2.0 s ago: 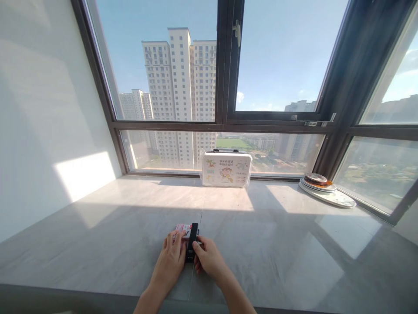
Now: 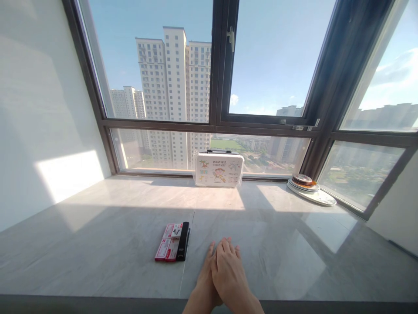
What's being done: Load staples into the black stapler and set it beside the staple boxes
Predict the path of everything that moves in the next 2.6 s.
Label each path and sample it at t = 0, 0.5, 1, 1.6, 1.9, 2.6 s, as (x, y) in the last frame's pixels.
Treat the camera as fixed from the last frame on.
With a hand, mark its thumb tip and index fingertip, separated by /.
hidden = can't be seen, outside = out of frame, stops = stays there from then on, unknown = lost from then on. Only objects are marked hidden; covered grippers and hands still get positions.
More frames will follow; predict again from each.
right hand: (217, 256)/(215, 247) (222, 251)/(219, 249) (211, 266)/(210, 249) (205, 274)/(203, 272) (220, 258)/(217, 255) (215, 294)/(211, 270)

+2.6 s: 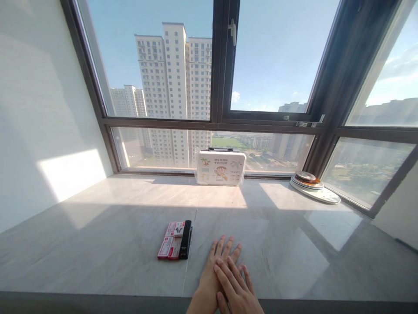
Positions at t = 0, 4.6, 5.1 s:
black stapler: (185, 240) (185, 240) (213, 239)
left hand: (237, 266)/(241, 246) (230, 285)/(229, 258) (218, 266)/(220, 252)
right hand: (219, 292)/(214, 269) (184, 254)/(196, 229) (218, 242)/(209, 230)

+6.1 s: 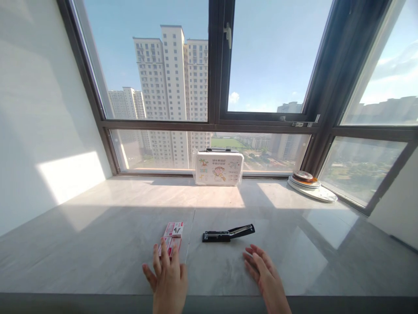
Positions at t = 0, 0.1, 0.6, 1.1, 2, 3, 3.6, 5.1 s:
pink staple box: (175, 247) (184, 254) (223, 256) (213, 256) (218, 257) (228, 255) (216, 256) (224, 256)
strip of staples: hidden hidden hidden hidden hidden (229, 254) (239, 247) (246, 240)
left hand: (179, 262)/(180, 245) (182, 266)/(185, 251) (211, 265)/(213, 247) (210, 266)/(212, 247) (210, 265)/(212, 249) (209, 266)/(212, 248) (209, 266)/(212, 250) (210, 266)/(213, 251)
right hand: (255, 252)/(251, 247) (242, 258)/(240, 256) (234, 249)/(235, 258) (220, 256)/(216, 258) (227, 256)/(227, 258) (236, 259)/(231, 251) (240, 248)/(238, 248) (236, 264)/(233, 253)

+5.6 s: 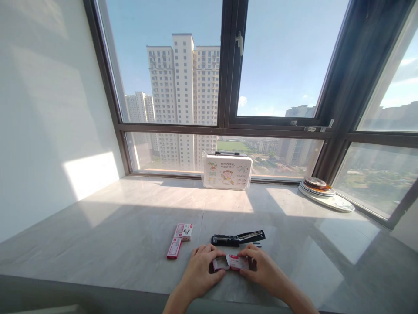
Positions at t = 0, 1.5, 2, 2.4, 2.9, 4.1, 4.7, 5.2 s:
pink staple box: (232, 263) (230, 261) (229, 261) (228, 263) (216, 265) (217, 262) (226, 269) (227, 269)
strip of staples: (257, 246) (257, 246) (257, 246) (257, 246) (257, 246) (257, 246) (257, 246) (243, 263)
left hand: (223, 275)/(226, 257) (217, 274)/(221, 258) (218, 272)/(220, 257) (218, 275)/(220, 258) (211, 258)/(216, 248) (208, 246)/(217, 254) (223, 281)/(221, 263) (225, 282)/(223, 263)
right hand: (242, 272)/(239, 261) (239, 268)/(234, 259) (240, 269)/(233, 260) (239, 272)/(232, 260) (220, 271)/(216, 261) (217, 266)/(214, 255) (261, 250)/(261, 244) (247, 264)/(245, 266)

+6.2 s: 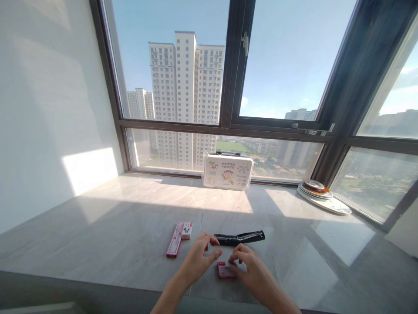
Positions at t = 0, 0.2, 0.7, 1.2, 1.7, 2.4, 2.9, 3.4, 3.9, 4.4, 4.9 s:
black stapler: (238, 238) (236, 238) (236, 242) (238, 242) (234, 245) (245, 251) (241, 259) stops
pink staple box: (226, 270) (226, 270) (226, 270) (226, 270) (226, 270) (231, 270) (233, 270) (235, 269) (240, 276) stops
pink staple box: (174, 247) (174, 247) (174, 247) (174, 247) (174, 247) (174, 247) (174, 247) (174, 247) (176, 244) (211, 261) (236, 268)
strip of staples: (229, 263) (230, 247) (223, 242) (228, 244) hidden hidden hidden hidden hidden hidden hidden
left hand: (222, 251)/(220, 245) (222, 246)/(220, 235) (224, 253)/(221, 244) (224, 253)/(222, 244) (225, 254)/(223, 245) (219, 272)/(239, 264) (225, 282)/(233, 250) (233, 291)/(234, 259) (180, 248)/(184, 236) (209, 276)/(211, 255) (219, 251)/(219, 234)
right hand: (234, 265)/(231, 265) (236, 249)/(233, 248) (227, 243)/(224, 243) (232, 253)/(230, 248) (243, 235)/(242, 235) (240, 247)/(245, 245) (241, 253)/(235, 255) stops

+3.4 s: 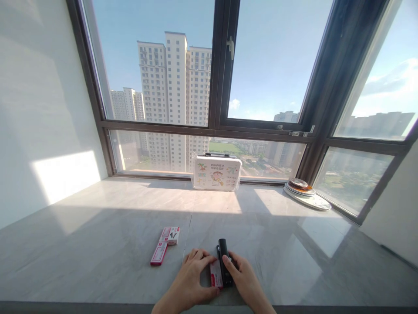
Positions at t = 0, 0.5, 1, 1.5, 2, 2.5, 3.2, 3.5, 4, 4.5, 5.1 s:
pink staple box: (158, 255) (159, 252) (193, 267) (216, 273) stops
pink staple box: (165, 235) (165, 235) (165, 235) (165, 235) (162, 257) (186, 288) (208, 267) (216, 270) stops
left hand: (217, 296)/(219, 262) (163, 256)/(168, 243) (193, 282)/(195, 260) (203, 256)/(204, 238) (162, 268)/(157, 264) (193, 303)/(182, 256) (214, 289)/(209, 257) (224, 303)/(221, 257) (230, 296)/(221, 256) (229, 290)/(221, 260) (172, 227)/(169, 235)
right hand: (224, 256)/(219, 259) (224, 257)/(221, 256) (225, 257)/(221, 258) (225, 257)/(221, 257) (225, 258)/(220, 255) (224, 258)/(221, 257) (224, 259)/(222, 257) (224, 258)/(222, 256) (225, 257)/(223, 256) (223, 257)/(223, 256) (223, 288)/(234, 256)

